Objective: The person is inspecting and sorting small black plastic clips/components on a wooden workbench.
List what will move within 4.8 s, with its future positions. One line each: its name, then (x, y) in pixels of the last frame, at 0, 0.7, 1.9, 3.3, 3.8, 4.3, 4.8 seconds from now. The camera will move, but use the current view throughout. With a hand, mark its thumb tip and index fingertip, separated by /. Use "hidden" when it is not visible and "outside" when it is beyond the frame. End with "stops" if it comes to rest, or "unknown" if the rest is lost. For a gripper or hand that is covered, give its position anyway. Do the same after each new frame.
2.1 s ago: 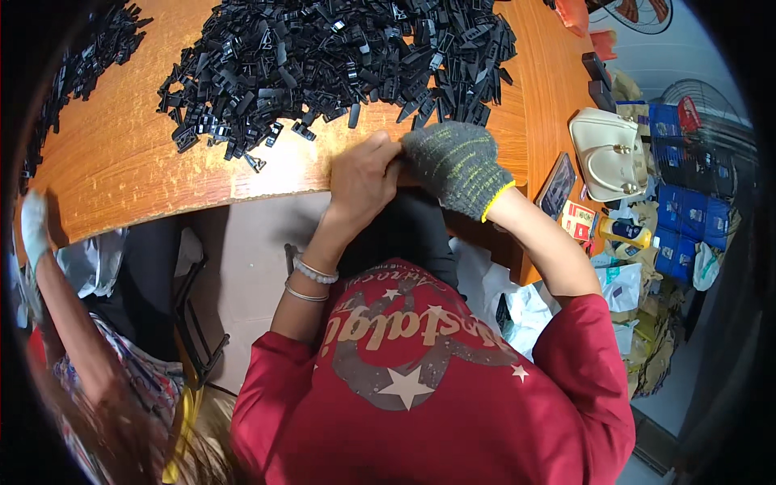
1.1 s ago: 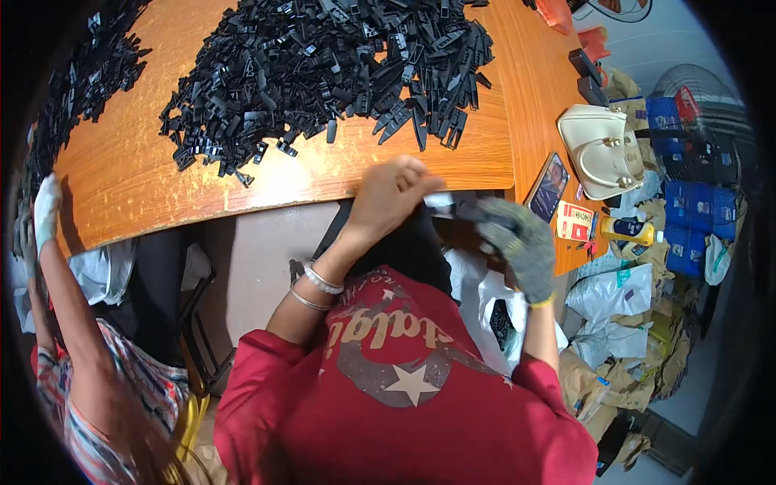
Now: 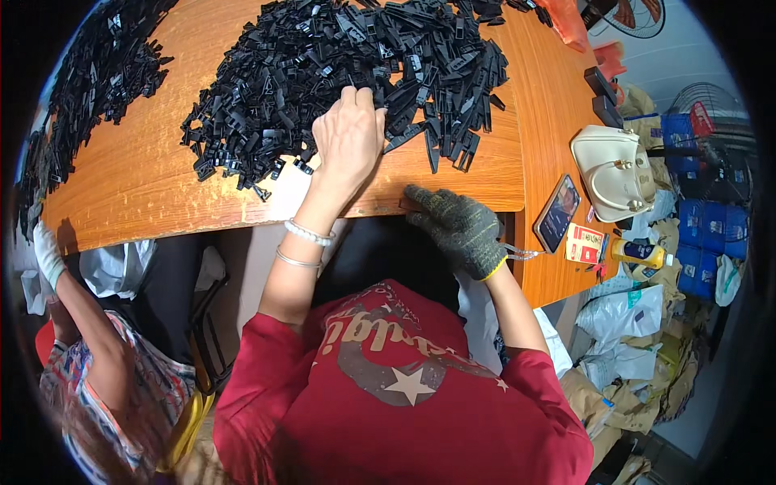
long black plastic clip: (410, 204) (433, 186) (408, 185) hidden hidden hidden hidden
long black plastic clip: hidden hidden hidden hidden (412, 163) (454, 202) (440, 186)
left hand: (382, 110)/(368, 96) (394, 192)/(394, 183) (393, 190)/(392, 183) (428, 135)/(425, 121) (389, 173)/(379, 174) (424, 131)/(418, 127) (402, 182)/(395, 170)
right hand: (416, 221)/(414, 191) (432, 196)/(434, 177) (405, 204)/(417, 192) (530, 302)/(537, 297) (443, 206)/(440, 173) (453, 216)/(458, 198) (439, 204)/(447, 181)

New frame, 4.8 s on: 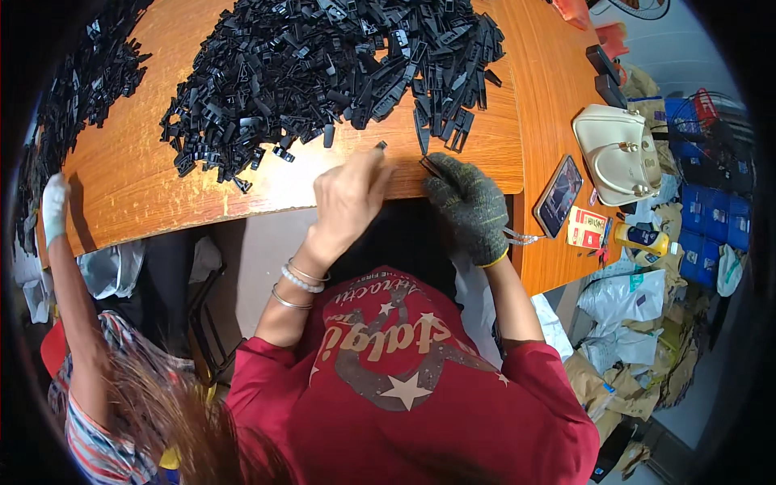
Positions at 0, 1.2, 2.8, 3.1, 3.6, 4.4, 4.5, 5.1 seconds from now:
long black plastic clip: (432, 167) (401, 158) (515, 232) hidden hidden hidden hidden hidden
small black plastic clip piece: (381, 147) (393, 161) hidden hidden hidden hidden hidden hidden
long black plastic clip: (423, 137) (423, 137) (423, 137) (423, 137) (420, 187) (420, 171) (413, 172) (401, 169)
left hand: (390, 165)/(381, 153) (390, 169)/(389, 158) (431, 174)/(415, 169) (428, 148)/(407, 142) (395, 186)/(397, 175) (380, 177)/(378, 165) (382, 177)/(380, 165) (382, 176)/(385, 163)
right hand: (431, 187)/(439, 162) (410, 163)/(411, 159) (520, 245)/(519, 225) (542, 281)/(542, 266) (428, 188)/(428, 152) (427, 184)/(427, 161) (425, 184)/(423, 161) (398, 182)/(405, 169)

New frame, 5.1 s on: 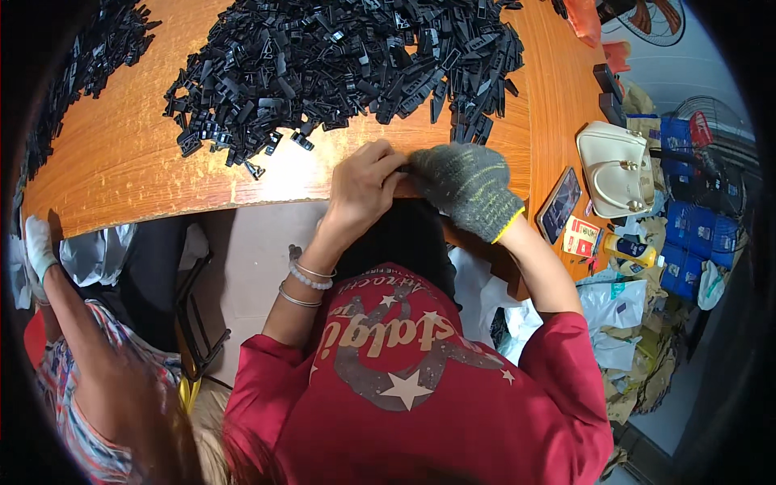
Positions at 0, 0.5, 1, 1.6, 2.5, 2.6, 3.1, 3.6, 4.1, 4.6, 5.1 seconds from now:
long black plastic clip: (415, 167) (418, 164) (438, 169) (452, 207) hidden hidden hidden hidden hidden hidden hidden
long black plastic clip: (436, 104) (436, 104) (436, 104) (436, 104) (430, 185) (429, 185) (413, 187) (424, 171) (428, 173) (419, 172) (409, 175)
left hand: (396, 173)/(401, 160) (399, 171)/(402, 162) (393, 171)/(398, 160) (448, 175)/(442, 170) (403, 146)/(394, 142) (373, 114)/(370, 101) (370, 132)/(375, 116) (366, 157)/(364, 143) (380, 176)/(386, 163) (399, 176)/(401, 163) (395, 180)/(398, 172)
right hand: (415, 181)/(421, 168) (412, 173)/(424, 165) (439, 185)/(431, 158) (469, 225)/(470, 201) (436, 202)/(434, 166) (433, 203)/(435, 166) (416, 208)/(420, 166) (425, 192)/(431, 160) (433, 190)/(436, 163) (428, 182)/(429, 163) (404, 189)/(416, 174)

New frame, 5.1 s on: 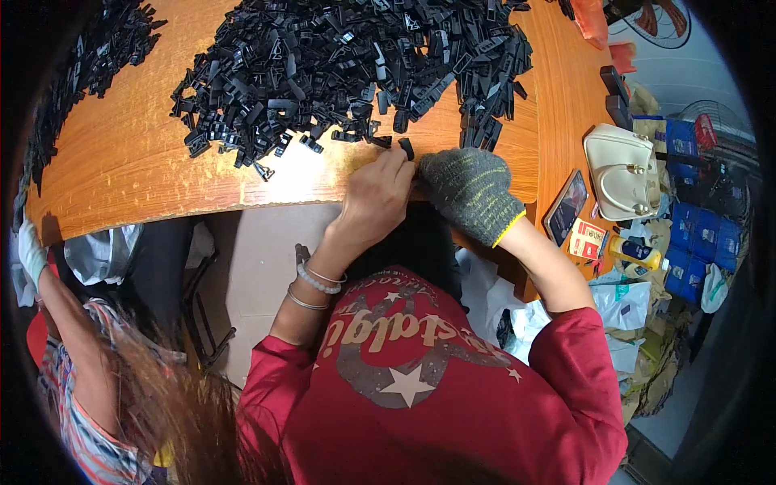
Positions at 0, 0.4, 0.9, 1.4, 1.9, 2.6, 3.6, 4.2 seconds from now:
long black plastic clip: (418, 177) (433, 178) (451, 197) hidden hidden hidden hidden hidden
long black plastic clip: hidden hidden hidden hidden (435, 151) (456, 177) (423, 166) (452, 198)
small black plastic clip piece: hidden hidden hidden hidden hidden (413, 164) (410, 168) (431, 199)
left hand: (404, 182)/(407, 174) (406, 186)/(409, 174) (435, 193)/(435, 184) (410, 131)/(392, 127) (426, 166)/(422, 159) (412, 171)/(411, 159) (407, 173)/(411, 161) (419, 192)/(425, 187)
right hand: (414, 191)/(425, 176) (446, 189)/(439, 167) (455, 211)/(449, 181) (547, 304)/(554, 300) (466, 198)/(466, 164) (450, 191)/(455, 170) (417, 184)/(432, 173) (468, 208)/(452, 180)

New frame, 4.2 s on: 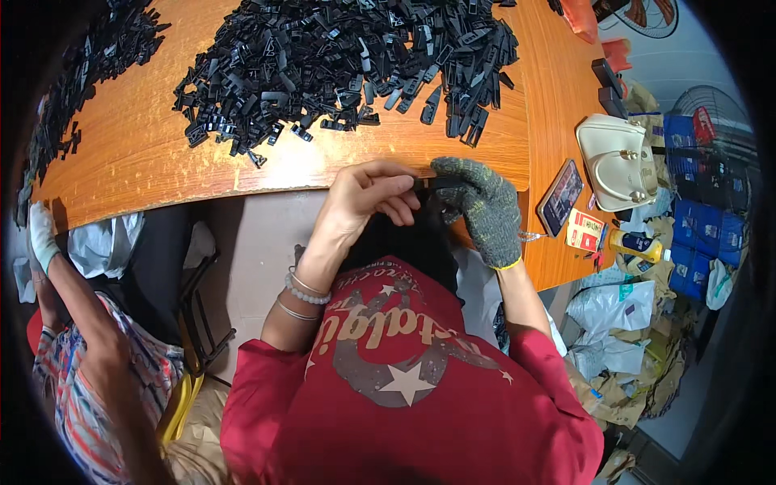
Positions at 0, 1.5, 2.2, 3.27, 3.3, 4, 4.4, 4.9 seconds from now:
long black plastic clip: hidden (439, 140) (432, 149) (414, 155) (413, 155) (404, 155) (426, 170) (438, 185)
left hand: (405, 177)/(413, 174) (410, 162)/(408, 162) (403, 153)/(396, 143) (396, 153)/(391, 149) (393, 155)/(391, 149) (387, 160)/(385, 146) (384, 162)/(390, 159) (421, 175)/(415, 171)
right hand: (455, 192)/(439, 165) (431, 158)/(420, 142) (430, 168)/(431, 143) (417, 167)/(419, 155) (416, 167)/(419, 155) (396, 176)/(408, 159) (433, 182)/(422, 158) (431, 201)/(431, 177)

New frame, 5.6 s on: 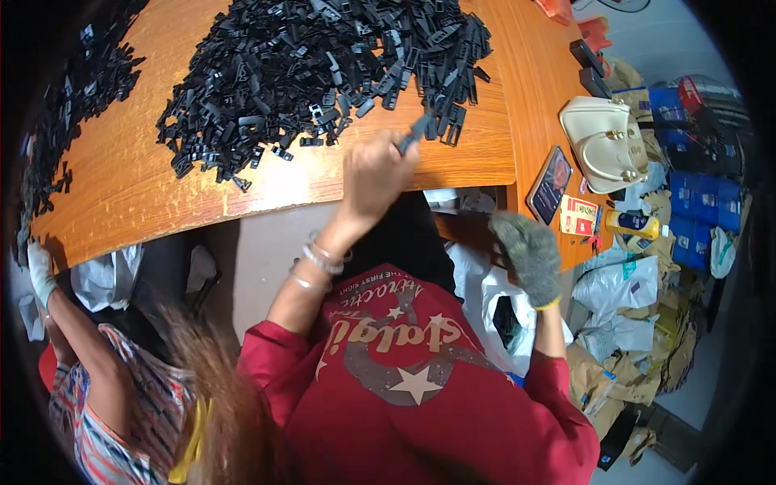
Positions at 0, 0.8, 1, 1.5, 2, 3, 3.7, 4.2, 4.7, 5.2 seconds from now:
long black plastic clip: (413, 133) (430, 174) (429, 177) (428, 169) (410, 164) (403, 162) (440, 185) hidden hidden hidden
small black plastic clip piece: hidden hidden (376, 129) (390, 161) (390, 163) (390, 162) hidden hidden hidden hidden
long black plastic clip: hidden hidden hidden hidden hidden hidden hidden (435, 124) (416, 169) (420, 175)
left hand: (414, 148)/(400, 150) (365, 133)/(366, 129) (380, 133)/(377, 117) (382, 164)/(383, 156) (387, 167)/(387, 157) (387, 167)/(389, 155) (427, 178)/(415, 176) (444, 130)/(422, 124) (422, 183)/(405, 196) (371, 162)/(364, 155)
right hand: (496, 243)/(495, 223) (425, 189)/(433, 172) (429, 192)/(434, 175) (427, 183)/(431, 168) (415, 176)/(417, 157) (403, 173)/(409, 162) (441, 197)/(431, 174) (524, 315)/(536, 307) (415, 196)/(418, 153) (419, 186)/(423, 167)

